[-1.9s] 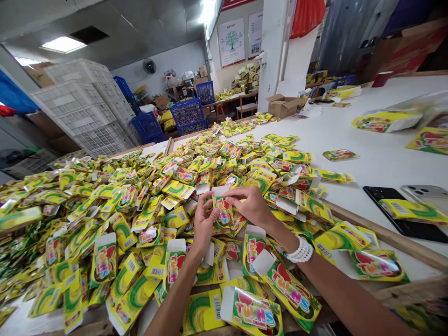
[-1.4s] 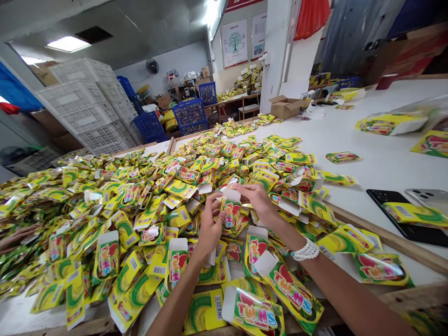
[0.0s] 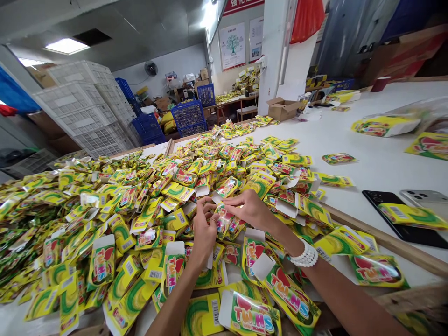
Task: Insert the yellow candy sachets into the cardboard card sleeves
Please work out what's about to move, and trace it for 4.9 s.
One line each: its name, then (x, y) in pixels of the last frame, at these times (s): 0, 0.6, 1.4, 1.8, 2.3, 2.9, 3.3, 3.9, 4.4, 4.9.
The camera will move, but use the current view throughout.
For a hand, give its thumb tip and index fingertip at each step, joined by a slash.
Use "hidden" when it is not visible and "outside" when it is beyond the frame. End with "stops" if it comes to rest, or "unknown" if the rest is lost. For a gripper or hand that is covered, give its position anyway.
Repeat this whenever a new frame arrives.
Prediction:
yellow Twins card sleeve: (227, 189) (227, 189) (227, 189) (230, 195) (225, 207) (236, 227) (225, 209) (226, 214) (228, 216) (229, 221)
left hand: (217, 213)/(212, 200) (217, 207)/(209, 197) (213, 207)/(207, 204) (223, 209)/(217, 201) (231, 212)/(219, 197) (229, 216)/(229, 201) (221, 205)/(210, 196) (222, 207)/(220, 199) (226, 210)/(219, 199) (226, 211)/(217, 199)
right hand: (224, 207)/(218, 206) (223, 205)/(220, 198) (236, 205)/(218, 189) (236, 199)/(226, 190) (228, 207)/(217, 200) (234, 202)/(232, 197) (224, 194)/(223, 183) (225, 202)/(225, 196) (227, 194)/(229, 198) (227, 199)/(224, 198)

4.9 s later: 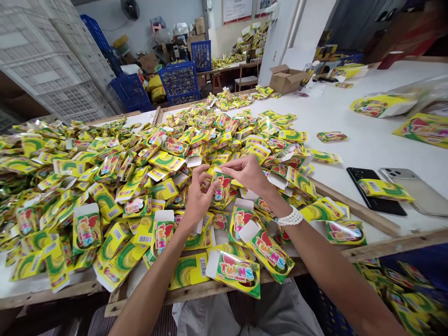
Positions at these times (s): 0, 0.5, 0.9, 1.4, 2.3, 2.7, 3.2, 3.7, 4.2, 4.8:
yellow Twins card sleeve: (222, 189) (213, 187) (209, 190) (208, 187) (209, 188) (207, 187) (208, 190) stops
left hand: (218, 181)/(209, 169) (208, 175)/(201, 170) (204, 175)/(197, 172) (201, 173)/(196, 173) (202, 175)/(198, 175) (199, 173)/(193, 175) (202, 173)/(199, 175) (203, 172)/(202, 177) (203, 172)/(202, 177) (208, 175)/(209, 183)
right hand: (220, 169)/(216, 168) (215, 172)/(210, 172) (212, 178)/(202, 171) (211, 176)/(207, 170) (210, 171)/(213, 172) (208, 178)/(207, 172) (211, 173)/(207, 175) (213, 175)/(213, 174) (212, 174)/(212, 177) (209, 181)/(202, 174)

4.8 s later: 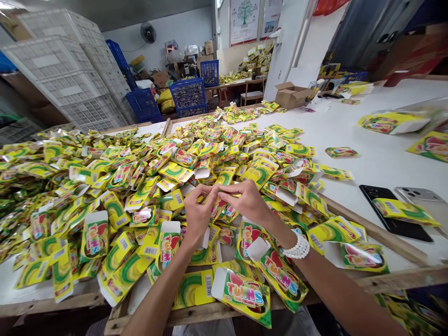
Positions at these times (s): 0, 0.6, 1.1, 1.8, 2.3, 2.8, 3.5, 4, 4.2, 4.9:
yellow Twins card sleeve: hidden (214, 211) (212, 201) (210, 187) (223, 197) (225, 196) (227, 200) (228, 202) (226, 201) (224, 201)
left hand: (216, 188)/(216, 196) (202, 189)/(202, 184) (197, 194)/(198, 189) (210, 185)/(199, 179) (218, 188)/(216, 182) (221, 190)/(219, 184) (222, 191)/(216, 183) (222, 191)/(216, 184) (221, 191)/(214, 184) (217, 188)/(213, 185)
right hand: (217, 194)/(210, 187) (337, 137)/(298, 129) unknown

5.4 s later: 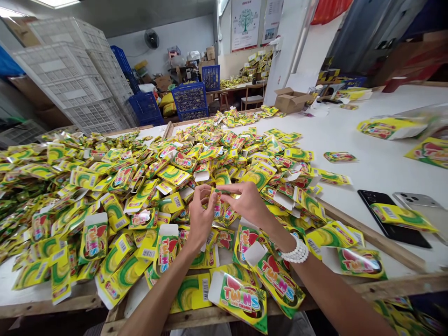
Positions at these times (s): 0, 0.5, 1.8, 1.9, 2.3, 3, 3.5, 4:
yellow Twins card sleeve: hidden hidden (212, 184) (214, 188) (221, 193) (224, 198) (224, 201) (225, 204)
left hand: (216, 191)/(211, 189) (206, 187)/(205, 187) (208, 187)/(200, 179) (210, 188)/(203, 180) (215, 190)/(212, 182) (220, 194)/(219, 183) (224, 199)/(220, 192) (223, 199)/(221, 186)
right hand: (219, 194)/(212, 187) (320, 142)/(278, 142) (218, 193)/(223, 185) (216, 192)/(220, 179) (218, 192)/(218, 182) (220, 197)/(216, 180) (229, 178)/(225, 179) (226, 191)/(224, 185)

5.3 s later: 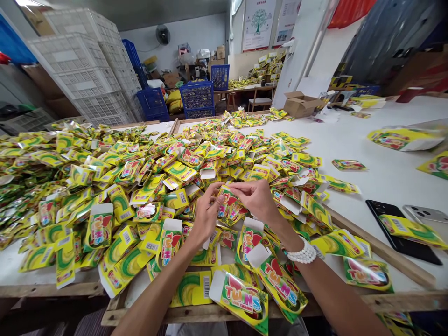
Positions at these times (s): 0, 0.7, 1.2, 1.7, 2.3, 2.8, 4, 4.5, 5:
yellow Twins card sleeve: (230, 206) (229, 206) (229, 204) (229, 206) (228, 208) (337, 211) hidden hidden hidden
yellow Twins card sleeve: hidden hidden hidden hidden hidden (238, 195) (226, 186) (228, 194) (233, 203)
left hand: (225, 194)/(225, 185) (224, 194)/(226, 185) (224, 194)/(227, 185) (224, 192)/(225, 185) (220, 190)/(225, 185) (210, 184)/(210, 179) (230, 193)/(214, 173) (229, 199)/(226, 184) (229, 205)/(225, 186)
right hand: (229, 188)/(223, 186) (228, 186)/(226, 183) (229, 186)/(227, 178) (226, 189)/(221, 185) (222, 195)/(219, 186) (296, 159)/(272, 157) (229, 186)/(225, 167) (232, 188)/(227, 177) (232, 184)/(231, 186)

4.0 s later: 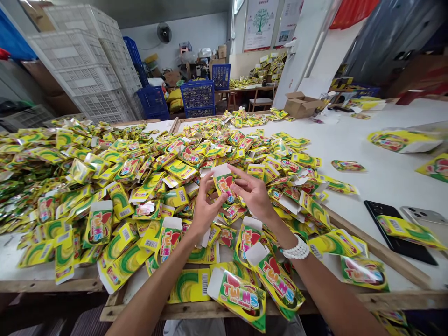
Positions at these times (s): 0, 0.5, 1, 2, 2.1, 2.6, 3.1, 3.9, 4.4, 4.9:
yellow Twins card sleeve: (225, 185) (227, 193) (233, 202) (227, 201) (226, 201) (227, 202) (229, 203) hidden hidden hidden
yellow Twins card sleeve: hidden hidden hidden hidden hidden hidden hidden (233, 192) (236, 182) (231, 188)
left hand: (229, 191)/(214, 171) (229, 197)/(226, 183) (228, 204)/(224, 184) (223, 201)/(217, 186) (223, 201)/(217, 186) (222, 198)/(215, 184) (226, 197)/(216, 186) (218, 192)/(215, 188) (227, 189)/(219, 180) (234, 195)/(221, 176)
right hand: (229, 184)/(225, 165) (232, 186)/(227, 176) (231, 183)/(230, 184) (225, 192)/(216, 181) (227, 189)/(218, 181) (226, 188)/(220, 179) (225, 195)/(217, 184) (230, 192)/(228, 181) (235, 176)/(232, 163) (229, 184)/(232, 175)

